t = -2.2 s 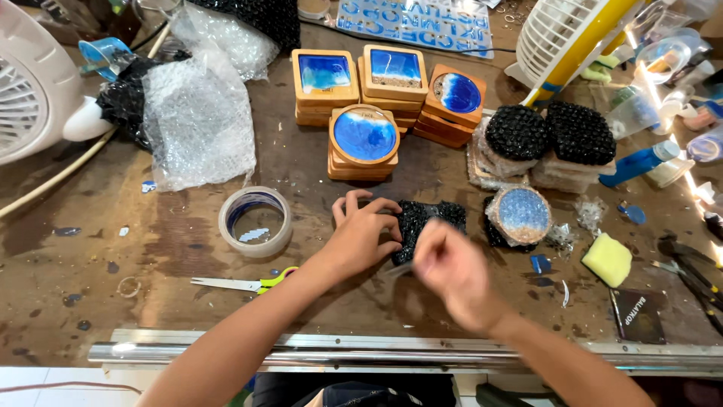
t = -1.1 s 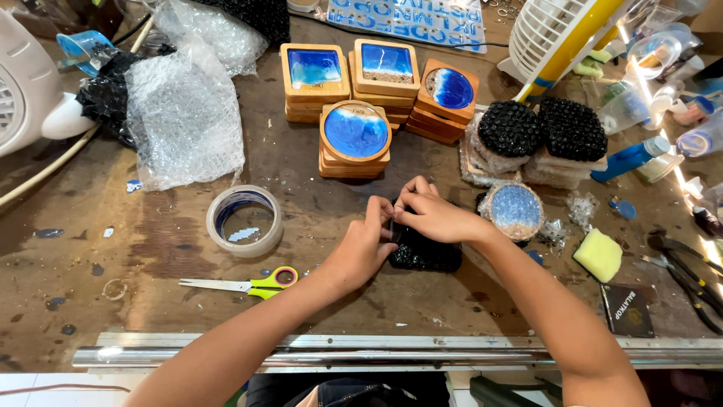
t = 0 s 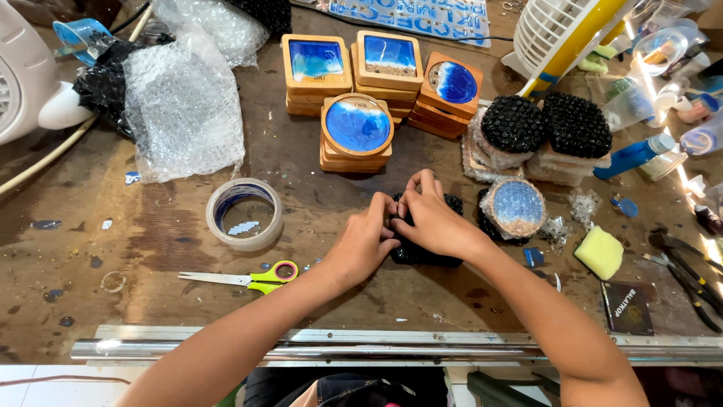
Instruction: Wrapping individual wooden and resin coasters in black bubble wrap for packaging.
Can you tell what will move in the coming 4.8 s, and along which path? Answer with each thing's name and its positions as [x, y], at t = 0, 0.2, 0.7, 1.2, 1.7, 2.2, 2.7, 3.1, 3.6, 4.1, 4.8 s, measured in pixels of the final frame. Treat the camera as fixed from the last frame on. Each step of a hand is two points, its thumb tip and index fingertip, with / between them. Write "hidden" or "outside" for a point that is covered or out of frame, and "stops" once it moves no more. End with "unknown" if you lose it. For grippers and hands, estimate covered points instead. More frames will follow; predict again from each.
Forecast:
coaster wrapped in black bubble wrap: [427, 234] [427, 234] [426, 237] [426, 235] [430, 220] [434, 189] stops
left hand: [395, 242]/[392, 215] [394, 242]/[392, 213] [396, 242]/[392, 206] [398, 244]/[391, 203] [392, 246]/[396, 212] [401, 229]/[410, 202] [405, 216]/[409, 208] [407, 214]/[406, 210] [408, 214]/[405, 216] [409, 212]/[405, 216] [408, 214]/[408, 211]
right hand: [396, 225]/[408, 219] [396, 219]/[408, 219] [396, 219]/[411, 217] [396, 222]/[407, 201] [448, 255]/[425, 202] [431, 226]/[445, 219] [439, 219]/[444, 220] [432, 226]/[437, 226] [438, 225]/[431, 223] [446, 227]/[447, 225] [443, 223]/[444, 223]

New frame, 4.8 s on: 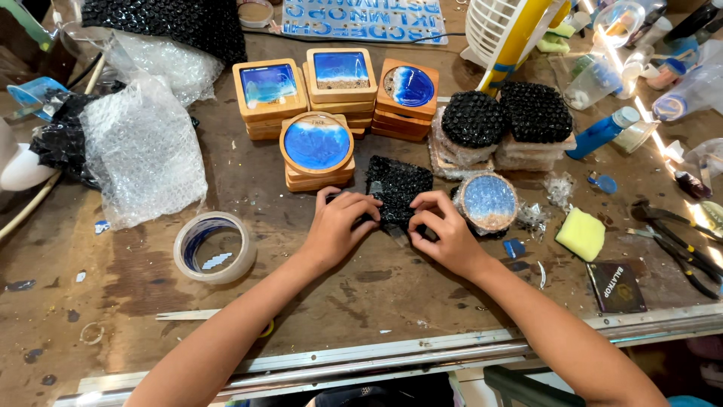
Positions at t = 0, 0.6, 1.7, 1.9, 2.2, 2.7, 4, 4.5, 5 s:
left hand: [377, 223]/[376, 220] [372, 226]/[374, 226] [375, 221]/[374, 219] [380, 223]/[377, 221] [376, 222]/[375, 221] [377, 231]/[372, 234] [378, 224]/[382, 213] [385, 222]/[384, 204] [383, 221]/[384, 204]
right hand: [412, 228]/[413, 228] [409, 235]/[408, 228] [412, 227]/[419, 228] [418, 226]/[422, 226] [417, 242]/[421, 206] [411, 235]/[410, 222] [416, 226]/[436, 203] [412, 225]/[432, 200] [403, 231]/[413, 231]

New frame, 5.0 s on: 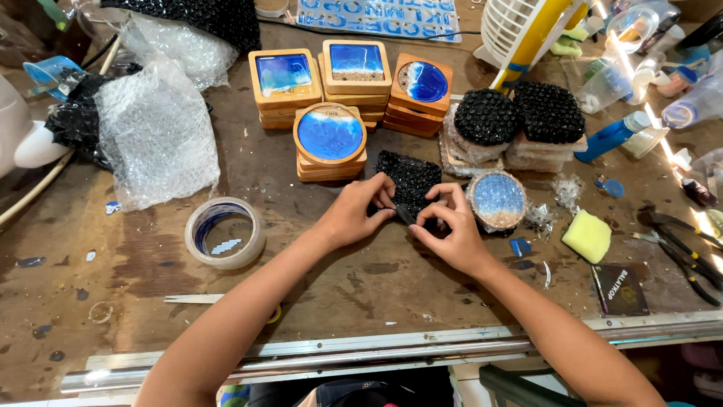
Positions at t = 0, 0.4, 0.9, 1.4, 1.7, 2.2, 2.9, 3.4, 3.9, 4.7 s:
coaster wrapped in black bubble wrap: [408, 185] [408, 185] [407, 185] [407, 185] [408, 183] [406, 183] [406, 184] [406, 182] [407, 181] [425, 180]
left hand: [392, 214]/[393, 197] [392, 213]/[393, 196] [393, 212]/[395, 197] [398, 221]/[391, 200] [397, 218]/[391, 198] [398, 213]/[396, 197] [392, 204]/[393, 190] [392, 211]/[395, 204] [378, 216]/[400, 196] [410, 224]/[413, 180]
right hand: [412, 224]/[421, 225] [412, 224]/[423, 224] [414, 219]/[425, 219] [416, 217]/[426, 218] [420, 214]/[430, 216] [419, 212]/[429, 213] [423, 203]/[429, 198] [426, 199]/[419, 196] [405, 223]/[411, 181] [429, 204]/[433, 173]

